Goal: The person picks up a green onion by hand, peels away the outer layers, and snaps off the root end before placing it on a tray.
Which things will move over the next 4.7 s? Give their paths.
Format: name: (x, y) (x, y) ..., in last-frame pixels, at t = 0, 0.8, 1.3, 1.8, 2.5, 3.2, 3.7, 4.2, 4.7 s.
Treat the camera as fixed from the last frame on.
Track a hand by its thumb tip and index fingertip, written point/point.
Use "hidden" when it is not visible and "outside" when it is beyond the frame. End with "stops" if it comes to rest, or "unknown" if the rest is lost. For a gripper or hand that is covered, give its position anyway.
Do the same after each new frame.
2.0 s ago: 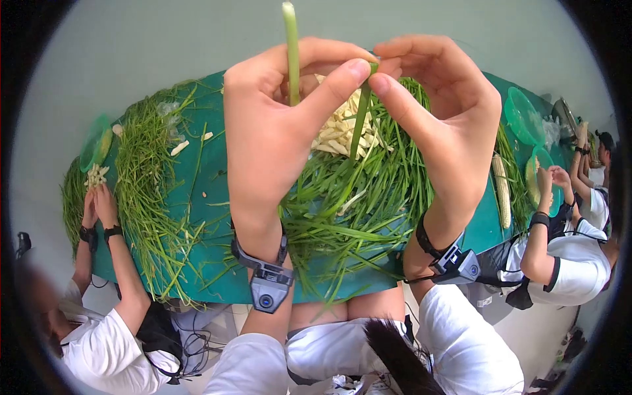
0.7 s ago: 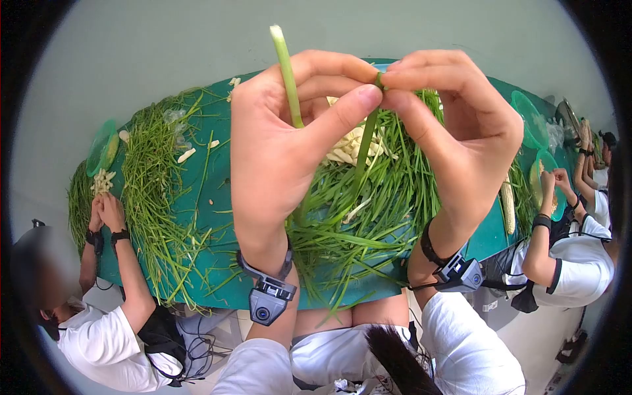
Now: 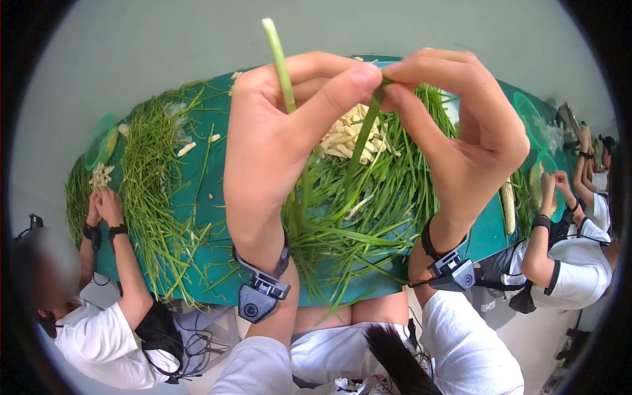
green onion with pale stem: (290, 109) (294, 109) (296, 100) (304, 109) (310, 100) (308, 98) (301, 103) (308, 103) (290, 101)
single flat green leaf: (370, 118) (368, 110) (369, 107) (373, 104) (378, 105) (375, 92) (368, 104) (376, 99) (364, 104)
left hand: (377, 74)/(376, 74) (371, 79)/(360, 55) (365, 62)/(369, 72) (371, 79)/(374, 65) (378, 65)/(373, 69) (378, 57)/(360, 44) (377, 73)/(348, 52) (375, 75)/(363, 68) (354, 57)/(349, 56)
right hand: (404, 89)/(411, 64) (395, 87)/(395, 59) (390, 74)/(396, 51) (393, 84)/(392, 59) (398, 83)/(403, 58) (397, 69)/(392, 53) (390, 85)/(384, 66) (391, 71)/(388, 63) (376, 90)/(384, 67)

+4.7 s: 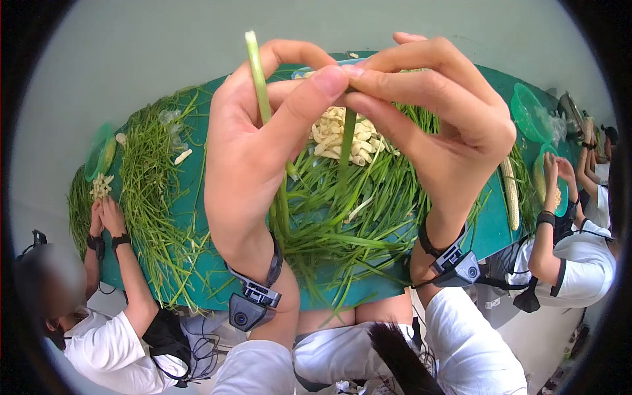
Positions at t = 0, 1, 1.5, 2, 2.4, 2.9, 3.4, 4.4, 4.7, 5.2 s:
green onion with pale stem: (267, 120) (296, 115) (286, 123) (283, 130) (286, 135) (273, 131) (264, 134) (289, 108) (249, 159) (332, 130)
single flat green leaf: (350, 118) (360, 110) (368, 110) (366, 115) (375, 127) (358, 105) (371, 103) hidden hidden hidden
left hand: (334, 65)/(333, 62) (354, 64)/(360, 73) (367, 79)/(362, 70) (372, 99)/(358, 63) (365, 91)/(364, 75) (353, 75)/(334, 46) (340, 72)/(324, 40) (357, 75)/(350, 70) (247, 55)/(301, 109) (344, 58)/(360, 116)
right hand: (364, 100)/(372, 73) (383, 81)/(386, 51) (386, 93)/(381, 57) (386, 92)/(375, 55) (381, 107)/(376, 66) (364, 101)/(360, 58) (383, 89)/(370, 49) (372, 98)/(358, 55) (463, 90)/(513, 92) (346, 80)/(326, 76)

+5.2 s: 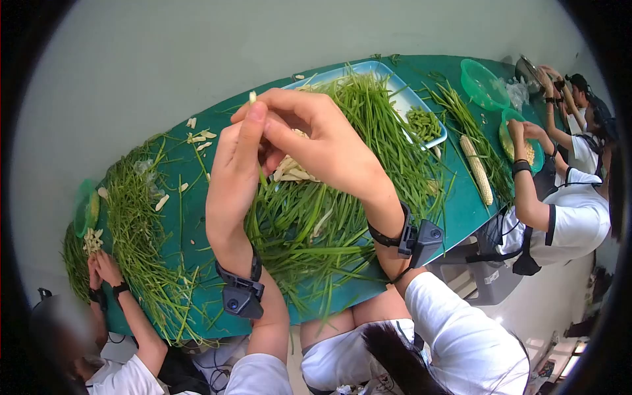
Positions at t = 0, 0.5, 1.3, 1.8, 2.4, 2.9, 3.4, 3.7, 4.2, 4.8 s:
green onion with pale stem: (259, 163) (270, 108) (281, 126) (280, 132) (280, 140) (268, 145) (273, 143) (279, 148) (314, 126) (281, 142)
left hand: (254, 102)/(283, 144) (271, 105)/(289, 143) (264, 124)/(266, 119) (259, 122)/(259, 114) (255, 129)/(268, 119) (252, 134)/(258, 131) (251, 135)/(259, 131) (249, 141)/(258, 139) (190, 124)/(194, 156) (232, 133)/(233, 133)
right hand: (257, 121)/(246, 119) (285, 88)/(270, 98) (298, 79)/(281, 85) (280, 112)/(279, 108) (280, 117)/(272, 116) (267, 128)/(260, 119) (259, 124)/(255, 120) (271, 122)/(262, 123) (313, 88)/(309, 83) (268, 126)/(269, 122)

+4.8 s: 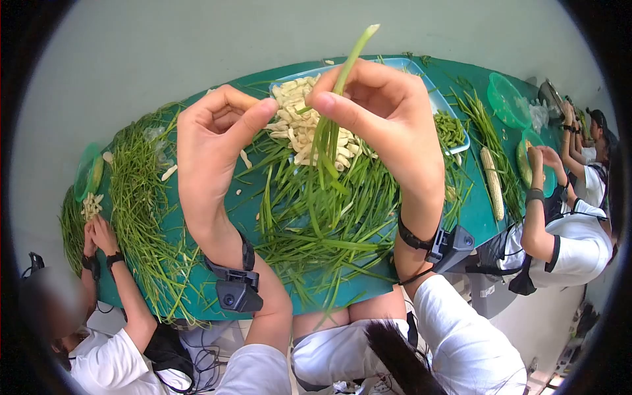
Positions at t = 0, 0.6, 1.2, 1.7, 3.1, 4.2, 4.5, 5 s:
green onion with pale stem: (329, 123) (331, 127) (336, 124) (349, 109) hidden hidden hidden hidden
left hand: (269, 106)/(269, 106) (262, 103)/(251, 110) (249, 89)/(254, 76) (271, 90)/(279, 80) (258, 127)/(261, 137) (259, 103)/(258, 134) (259, 104)/(261, 133) (261, 100)/(267, 133)
right hand: (318, 103)/(317, 99) (319, 109)/(319, 103) (326, 104)/(326, 100) (345, 85)/(342, 82) (388, 112)/(399, 117) (345, 138)/(351, 135) (349, 139)/(357, 139) (360, 136)/(360, 138)

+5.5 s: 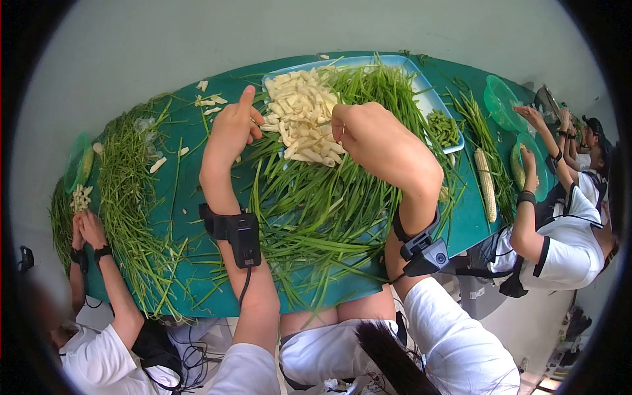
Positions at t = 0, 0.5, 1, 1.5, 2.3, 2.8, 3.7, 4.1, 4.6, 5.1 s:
long leafy green onion: hidden hidden hidden (257, 193) (257, 193) (257, 193) (257, 193) (257, 193) (257, 198) (228, 207)
left hand: (251, 86)/(257, 123) (256, 84)/(263, 122) (257, 88)/(261, 123) (272, 117)/(270, 127) (288, 139)/(287, 131) (292, 138)/(285, 135) (252, 135)/(249, 130) (248, 137)/(248, 137) (259, 164)/(256, 159) (222, 162)/(213, 157)
right hand: (350, 132)/(348, 131) (350, 132)/(346, 132) (346, 137)/(345, 137) (375, 123)/(357, 112) (395, 118)/(384, 104) (390, 116)/(380, 105) (387, 115)/(379, 105) (405, 114)/(396, 105) (406, 114)/(397, 106) (397, 111)/(394, 107)

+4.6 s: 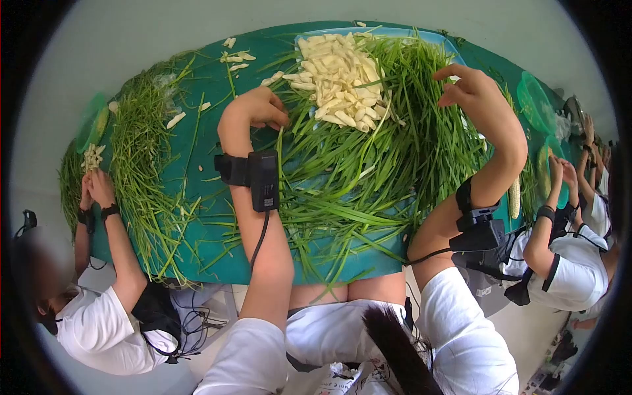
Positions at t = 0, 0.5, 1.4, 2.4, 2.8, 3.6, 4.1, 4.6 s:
long leafy green onion: (280, 158) (249, 164) (366, 130) (388, 148) (384, 172) (433, 157) (448, 153) (411, 134)
left hand: (285, 123)/(282, 118) (246, 116)/(236, 111) (372, 54)/(373, 49) (380, 94)/(383, 79) (383, 110)/(386, 96) (374, 89)/(373, 85) (363, 79)/(364, 75) (351, 40)/(356, 43)
right hand: (452, 87)/(442, 79) (444, 82)/(439, 79) (359, 105)/(368, 91) (383, 128)/(384, 119) (389, 141)/(384, 133) (425, 123)/(412, 119) (444, 100)/(428, 103) (445, 86)/(431, 90)

